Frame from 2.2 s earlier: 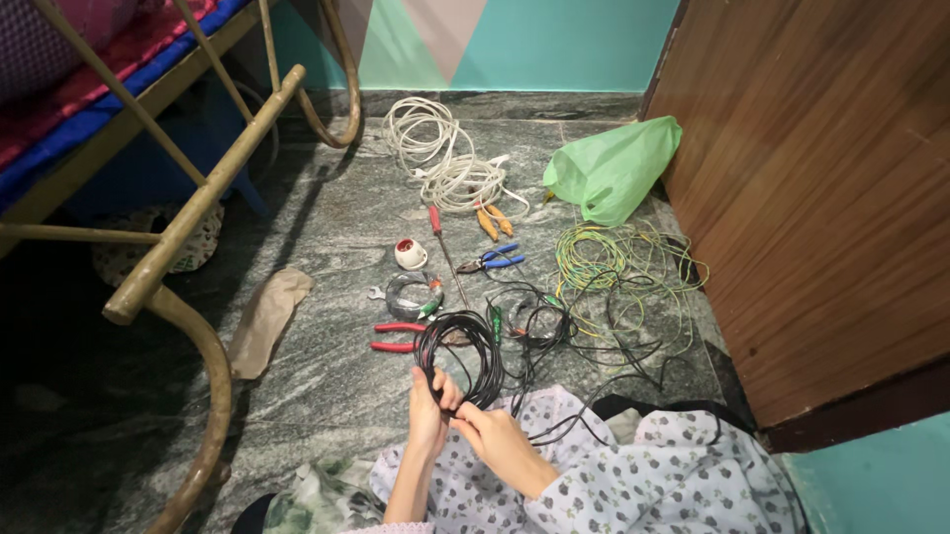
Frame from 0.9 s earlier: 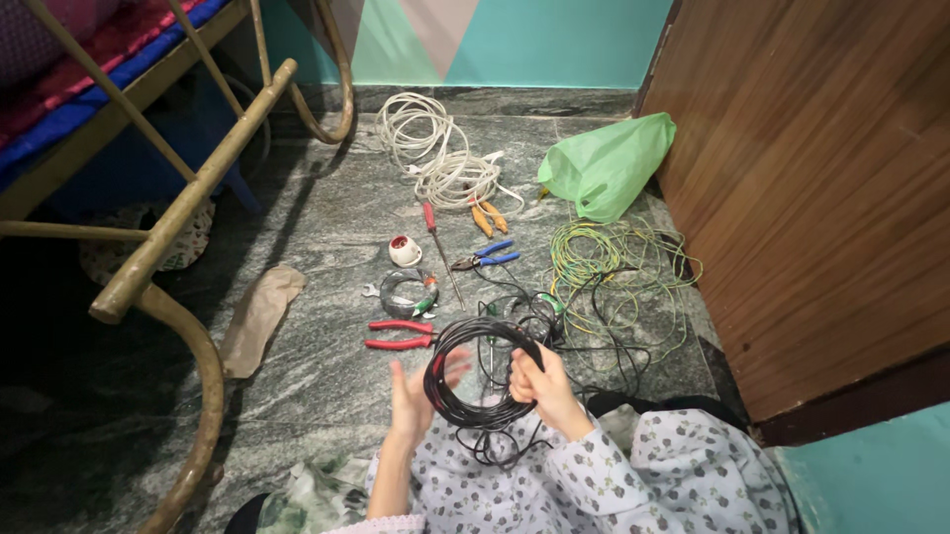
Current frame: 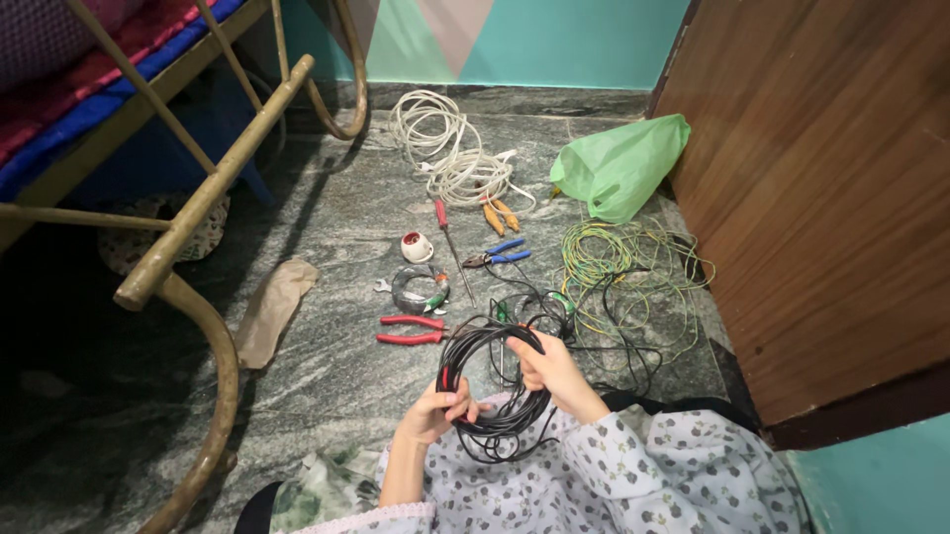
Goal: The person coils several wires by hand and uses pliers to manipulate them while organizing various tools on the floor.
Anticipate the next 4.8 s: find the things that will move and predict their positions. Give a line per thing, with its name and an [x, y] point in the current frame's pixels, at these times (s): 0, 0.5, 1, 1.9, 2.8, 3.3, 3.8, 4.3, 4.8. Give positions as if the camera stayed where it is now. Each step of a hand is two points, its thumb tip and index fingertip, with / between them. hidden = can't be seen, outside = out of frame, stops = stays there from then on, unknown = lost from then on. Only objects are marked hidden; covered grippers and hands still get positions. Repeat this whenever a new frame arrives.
black coiled cable: [494, 383] [484, 385] [486, 384] [503, 390] [438, 339] [297, 341] [353, 345] [359, 346] [352, 347]
left hand: [454, 397]/[454, 400] [430, 354]/[433, 389] [442, 355]/[442, 385] [431, 389]/[466, 398] [399, 343]/[392, 385] [253, 363]/[268, 395] [314, 350]/[321, 382] [324, 350]/[329, 382] [312, 353]/[318, 383]
right hand: [509, 344]/[518, 353] [507, 341]/[515, 364] [513, 342]/[530, 367] [516, 349]/[543, 363] [537, 468]/[517, 421] [645, 321]/[662, 301] [637, 371]/[650, 337] [557, 396]/[555, 387] [540, 416]/[535, 398]

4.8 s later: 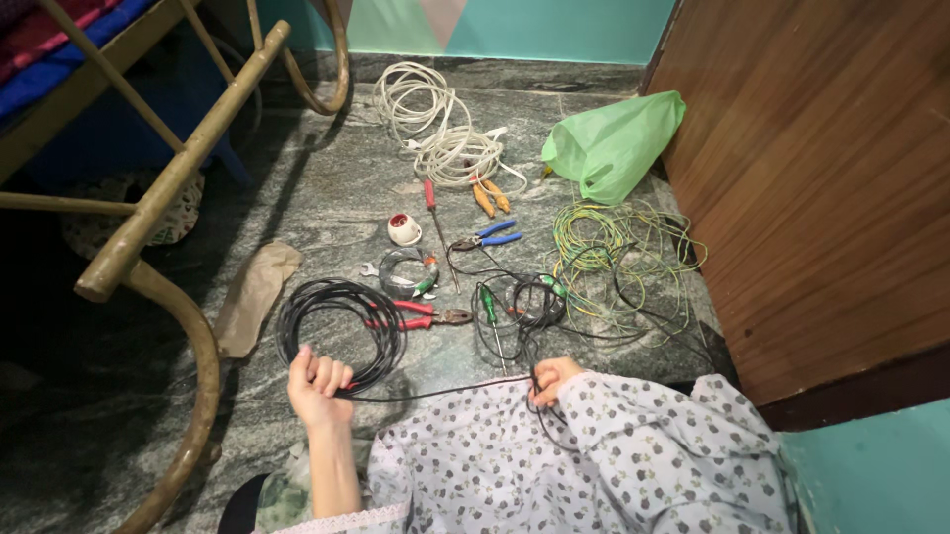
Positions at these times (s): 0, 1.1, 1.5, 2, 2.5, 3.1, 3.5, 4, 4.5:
black coiled cable: [341, 338] [325, 337] [328, 336] [321, 339] [287, 352] [309, 346] [314, 347] [324, 337] [407, 331]
left hand: [299, 348]/[306, 378] [283, 351]/[293, 380] [285, 351]/[294, 382] [277, 356]/[284, 387] [245, 371]/[254, 399] [266, 363]/[273, 392] [268, 364]/[274, 395] [284, 353]/[289, 382] [368, 340]/[369, 370]
right hand: [536, 403]/[532, 385] [587, 386]/[564, 360] [587, 334]/[584, 331] [618, 286]/[616, 285] [572, 378]/[562, 374] [582, 319]/[589, 315] [598, 299]/[597, 295] [627, 259]/[620, 258] [662, 133]/[658, 143]

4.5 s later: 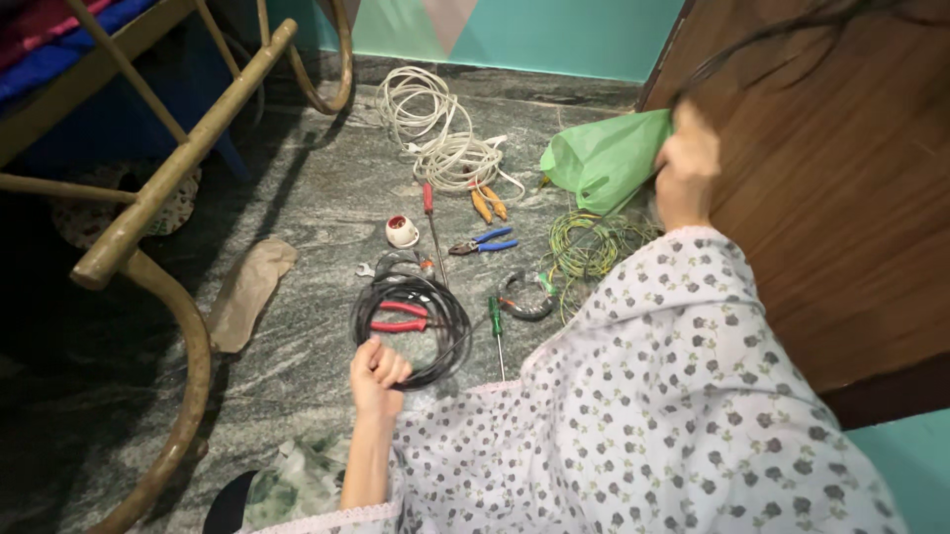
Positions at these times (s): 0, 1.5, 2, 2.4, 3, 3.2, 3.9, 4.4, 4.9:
black coiled cable: [411, 331] [346, 335] [355, 338] [361, 333] [341, 341] [319, 346] [317, 347] [410, 349] [347, 344]
left hand: [370, 338]/[370, 367] [300, 348]/[302, 378] [314, 348]/[314, 378] [319, 344]/[319, 373] [298, 354]/[298, 384] [274, 362]/[276, 392] [272, 364]/[274, 394] [370, 353]/[367, 380] [305, 356]/[305, 386]
right hand: [668, 151]/[664, 160] [644, 219]/[631, 235] [652, 239]/[652, 241] [658, 189]/[650, 202] [674, 212]/[648, 230] [654, 212]/[652, 235] [676, 271]/[662, 269] [736, 127]/[725, 110] [723, 161]/[733, 134]

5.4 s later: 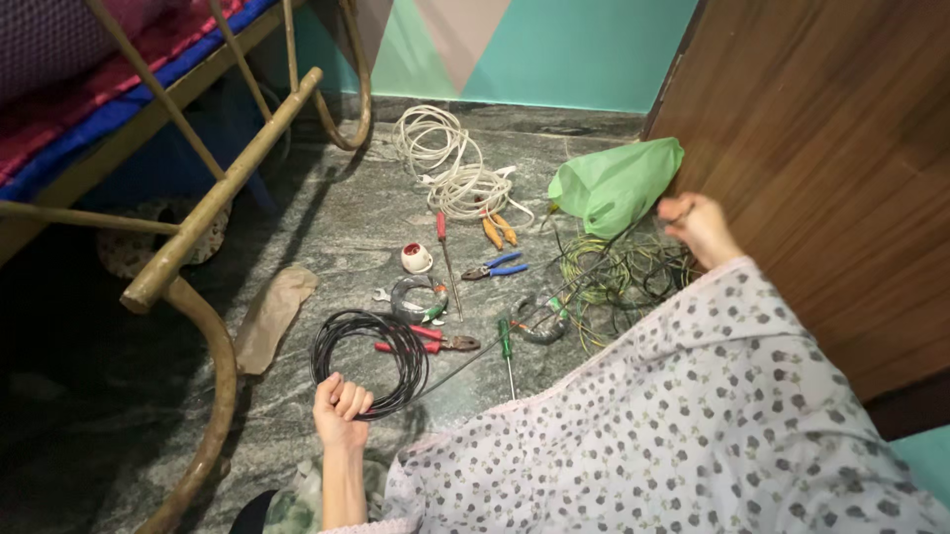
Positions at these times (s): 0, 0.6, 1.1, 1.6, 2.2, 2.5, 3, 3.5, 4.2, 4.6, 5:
black coiled cable: [370, 365] [288, 379] [340, 368] [352, 368] [370, 366] [383, 361] [388, 361] [381, 369] [388, 364] [426, 368] [404, 368]
left hand: [332, 371]/[331, 399] [249, 402]/[254, 430] [301, 385]/[303, 412] [315, 380]/[315, 409] [329, 377]/[329, 407] [347, 373]/[344, 402] [352, 369]/[349, 398] [346, 374]/[343, 402] [348, 371]/[344, 404] [372, 379]/[366, 412] [352, 378]/[344, 421]
right hand: [673, 198]/[667, 199] [684, 231]/[665, 244] [714, 126]/[704, 122] [724, 153]/[714, 151] [726, 157]/[715, 154] [686, 211]/[675, 210] [780, 104]/[761, 100] [652, 253]/[640, 251] [621, 362]/[618, 355] [483, 410]/[494, 361] [483, 404]/[494, 401]

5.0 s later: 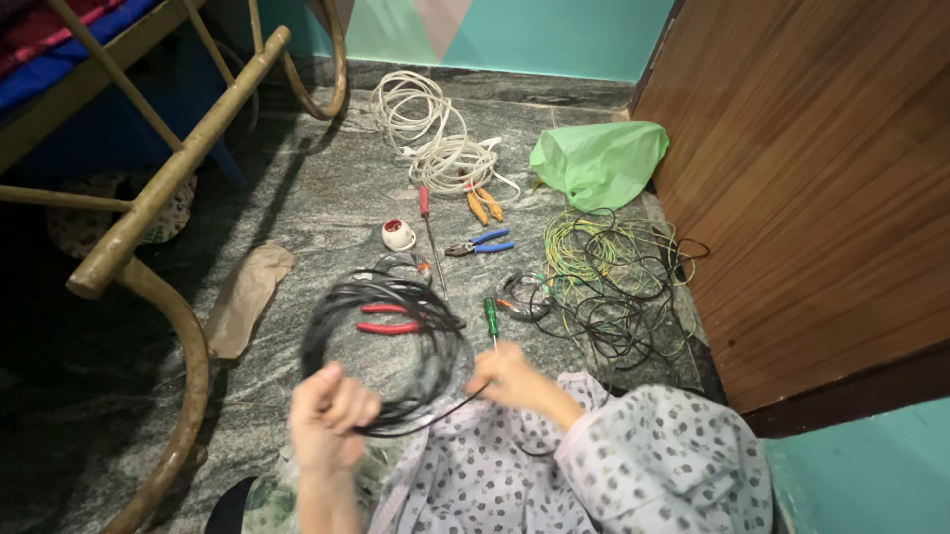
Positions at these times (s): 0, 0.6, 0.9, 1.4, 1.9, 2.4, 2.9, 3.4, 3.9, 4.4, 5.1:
black coiled cable: [383, 353] [307, 350] [400, 342] [457, 349] [477, 350] [477, 359] [508, 390] [508, 393] [494, 421] [504, 408] [511, 409]
left hand: [326, 367]/[319, 412] [287, 357]/[287, 389] [382, 347]/[379, 372] [446, 356]/[446, 390] [396, 362]/[441, 387] [434, 359]/[442, 391] [475, 387]/[456, 418] [474, 395]/[472, 405] [472, 384]/[484, 362] [470, 402]/[457, 412] [467, 398]/[461, 421]
right hand: [466, 386]/[478, 383] [603, 286]/[596, 295] [580, 290]/[570, 283] [534, 296]/[523, 284] [450, 415]/[449, 392] [469, 444]/[475, 451] [541, 361]/[531, 354] [548, 370]/[559, 383] [511, 406]/[508, 404] [519, 374]/[535, 377] [518, 371]/[533, 373]

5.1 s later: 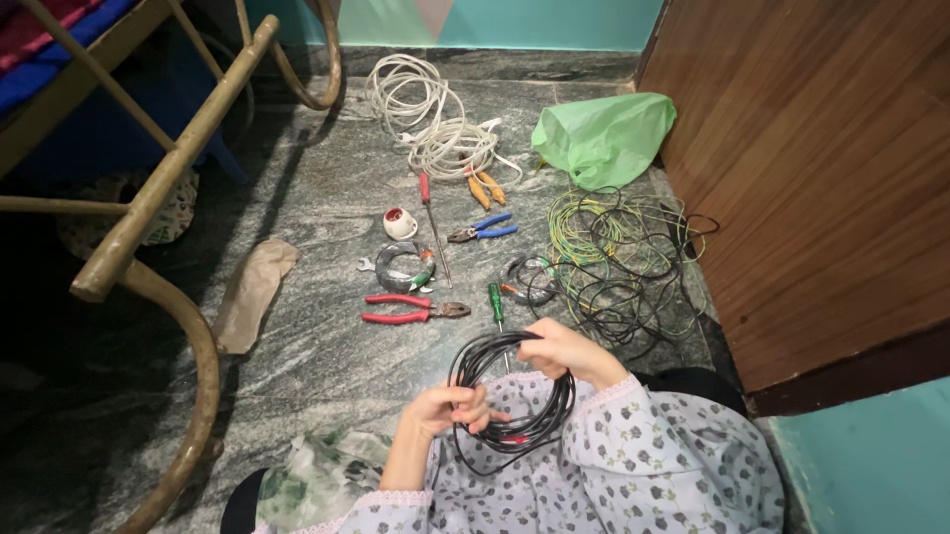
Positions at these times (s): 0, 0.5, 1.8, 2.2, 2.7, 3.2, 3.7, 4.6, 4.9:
black coiled cable: [512, 393] [511, 394] [423, 331] [318, 338] [276, 350] [295, 349] [301, 347] [329, 345] [348, 346]
left hand: [468, 383]/[462, 406] [448, 383]/[452, 401] [375, 331]/[376, 371] [256, 353]/[269, 390] [206, 375]/[226, 415] [231, 365]/[245, 403] [239, 362]/[248, 398] [269, 352]/[274, 386] [295, 345]/[297, 377]
right hand: [518, 355]/[534, 357] [517, 356]/[531, 356] [536, 384]/[536, 379] [645, 239]/[664, 252] [619, 281]/[640, 248] [592, 315]/[632, 258] [579, 311]/[575, 301] [585, 331]/[579, 324] [604, 349]/[604, 344]

